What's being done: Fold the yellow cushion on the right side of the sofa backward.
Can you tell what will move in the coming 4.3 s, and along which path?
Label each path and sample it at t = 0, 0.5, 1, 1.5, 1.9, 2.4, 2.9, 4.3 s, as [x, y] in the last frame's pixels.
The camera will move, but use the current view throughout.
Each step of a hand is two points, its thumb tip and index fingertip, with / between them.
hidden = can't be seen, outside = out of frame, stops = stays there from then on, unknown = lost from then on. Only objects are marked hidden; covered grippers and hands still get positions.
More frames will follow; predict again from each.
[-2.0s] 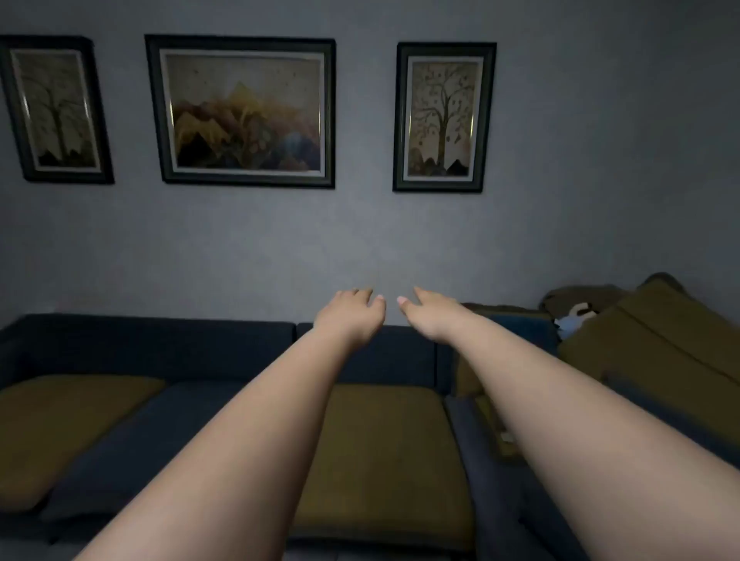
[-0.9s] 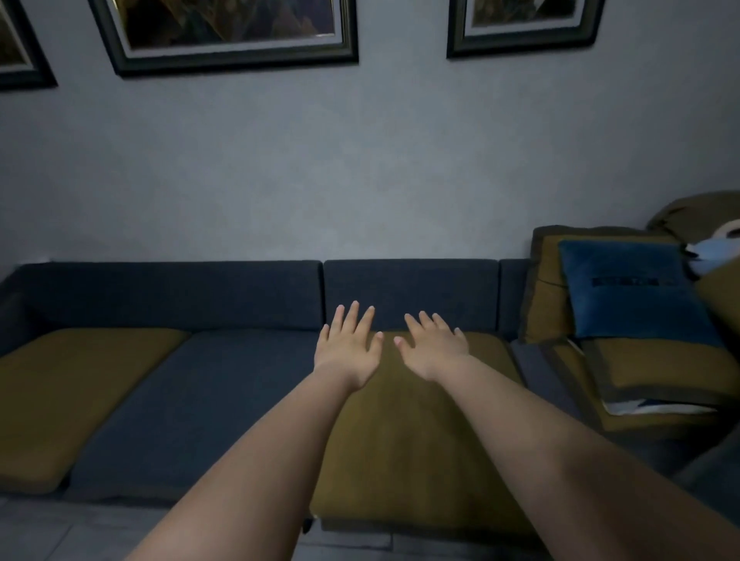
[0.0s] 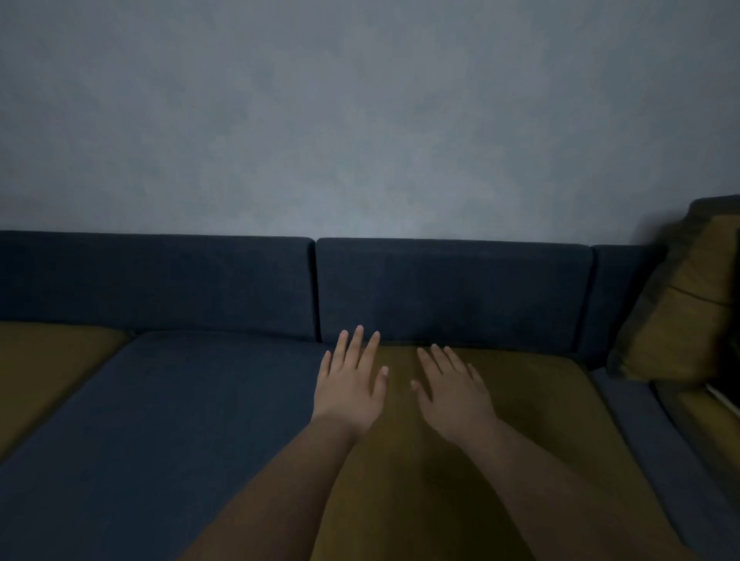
left hand: [382, 362]/[374, 325] [364, 358]/[358, 336] [367, 319]/[361, 300] [368, 355]/[363, 342] [405, 338]/[400, 323] [421, 345]/[417, 329] [461, 363]/[457, 348] [558, 373]/[554, 360]
right hand: [412, 374]/[420, 339] [394, 365]/[400, 342] [379, 319]/[384, 298] [375, 352]/[377, 342] [414, 336]/[420, 321] [436, 341]/[442, 326] [468, 362]/[470, 352] [558, 378]/[569, 367]

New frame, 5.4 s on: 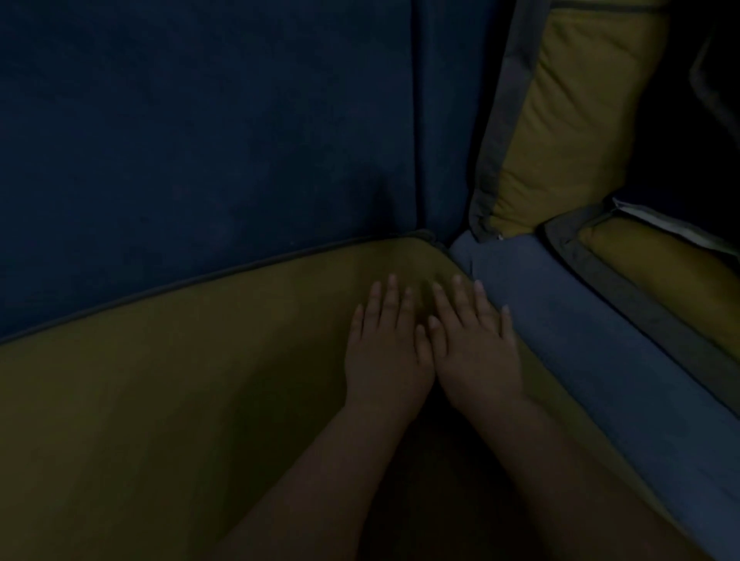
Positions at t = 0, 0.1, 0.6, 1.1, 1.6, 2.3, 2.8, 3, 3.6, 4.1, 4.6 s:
left hand: [419, 319]/[404, 277] [384, 338]/[365, 282] [279, 417]/[278, 357] [25, 555]/[34, 468] outside outside outside unknown
right hand: [435, 316]/[440, 280] [400, 318]/[402, 271] [298, 401]/[314, 349] [67, 546]/[118, 455] outside outside outside outside unknown

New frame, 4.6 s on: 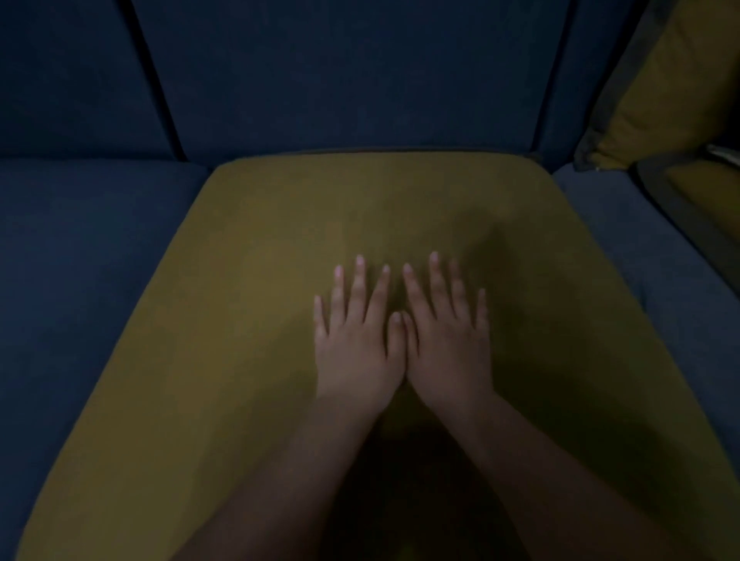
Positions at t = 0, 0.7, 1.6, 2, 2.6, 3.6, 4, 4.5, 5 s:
left hand: [392, 319]/[383, 269] [549, 328]/[536, 282] [611, 395]/[591, 355] [618, 458]/[598, 409] [657, 500]/[636, 433] outside/[420, 461] outside/[339, 488] outside/[157, 493] outside
right hand: [406, 317]/[410, 274] [568, 317]/[568, 278] [648, 389]/[636, 349] [653, 450]/[644, 408] [671, 494]/[655, 452] [470, 550]/[469, 455] [378, 530]/[378, 461] outside/[222, 497] outside/[49, 528]

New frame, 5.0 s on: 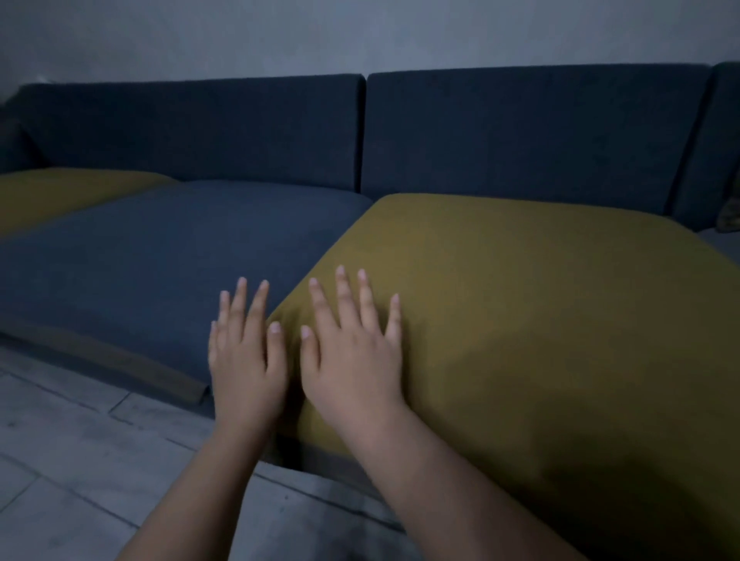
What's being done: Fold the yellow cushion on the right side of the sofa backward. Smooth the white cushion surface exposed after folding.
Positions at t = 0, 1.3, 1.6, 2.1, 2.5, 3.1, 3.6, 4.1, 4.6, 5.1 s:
yellow seat cushion with white underside: [509, 330] [509, 330] [509, 330] [509, 330] [509, 330] [566, 260] [705, 37] outside [654, 53] [597, 127]
left hand: [274, 327]/[267, 287] [564, 465]/[546, 413] [562, 535]/[557, 456] [501, 533]/[572, 483] [526, 548]/[546, 555] outside/[717, 142] unknown
right hand: [309, 329]/[318, 287] [601, 478]/[592, 429] [595, 522]/[598, 456] outside/[584, 522] outside outside unknown

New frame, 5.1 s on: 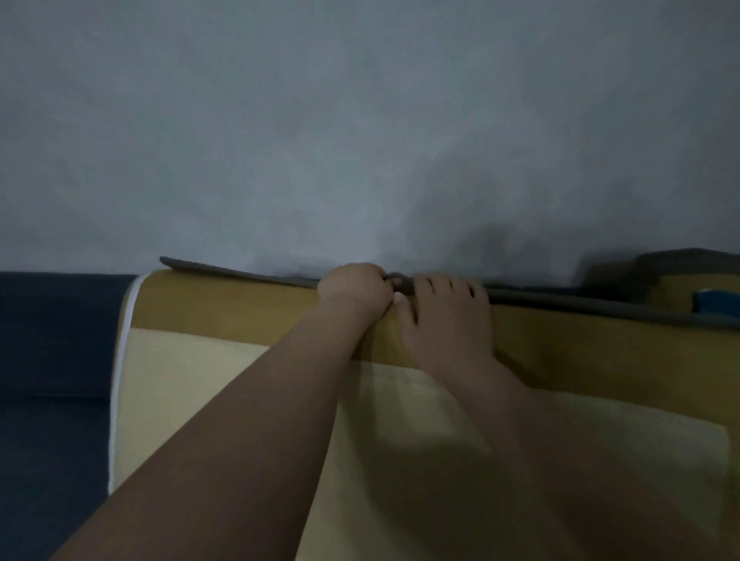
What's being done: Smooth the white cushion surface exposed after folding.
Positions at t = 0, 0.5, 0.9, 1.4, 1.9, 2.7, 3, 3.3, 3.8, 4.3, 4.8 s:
yellow seat cushion with white underside: [422, 445] [359, 430] [373, 436] [377, 466] [376, 485] [370, 526] stops
left hand: [394, 273]/[379, 284] [352, 323]/[344, 337] [366, 340]/[367, 341] [371, 369]/[369, 378] [370, 393]/[369, 401] [366, 423]/[367, 410] [347, 424]/[345, 404] [278, 400]/[279, 376] [258, 437]/[256, 413] [286, 424]/[288, 398] [330, 415]/[328, 389]
right hand: [402, 291]/[418, 288] [360, 327]/[365, 329] [379, 346]/[386, 354] [383, 377]/[391, 382] [382, 400]/[390, 413] [375, 428]/[380, 413] [363, 426]/[365, 404] [281, 408]/[285, 386] [262, 442]/[272, 419] [295, 417]/[303, 391] [349, 413]/[358, 387]

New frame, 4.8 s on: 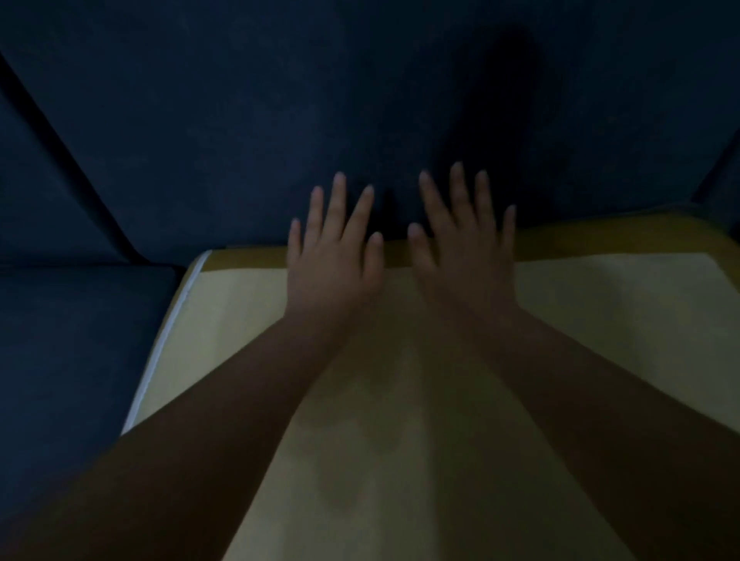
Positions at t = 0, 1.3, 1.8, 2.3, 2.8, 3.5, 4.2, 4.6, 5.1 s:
left hand: [373, 231]/[363, 180] [657, 262]/[631, 213] [709, 292]/[681, 251] outside outside [647, 443]/[626, 369] [420, 451]/[407, 370] [279, 469]/[262, 408] [144, 493]/[109, 416]
right hand: [417, 223]/[431, 167] [702, 259]/[721, 210] [708, 286]/[721, 248] outside outside [678, 456]/[682, 390] [482, 435]/[497, 361] [347, 470]/[351, 403] [166, 479]/[161, 396]

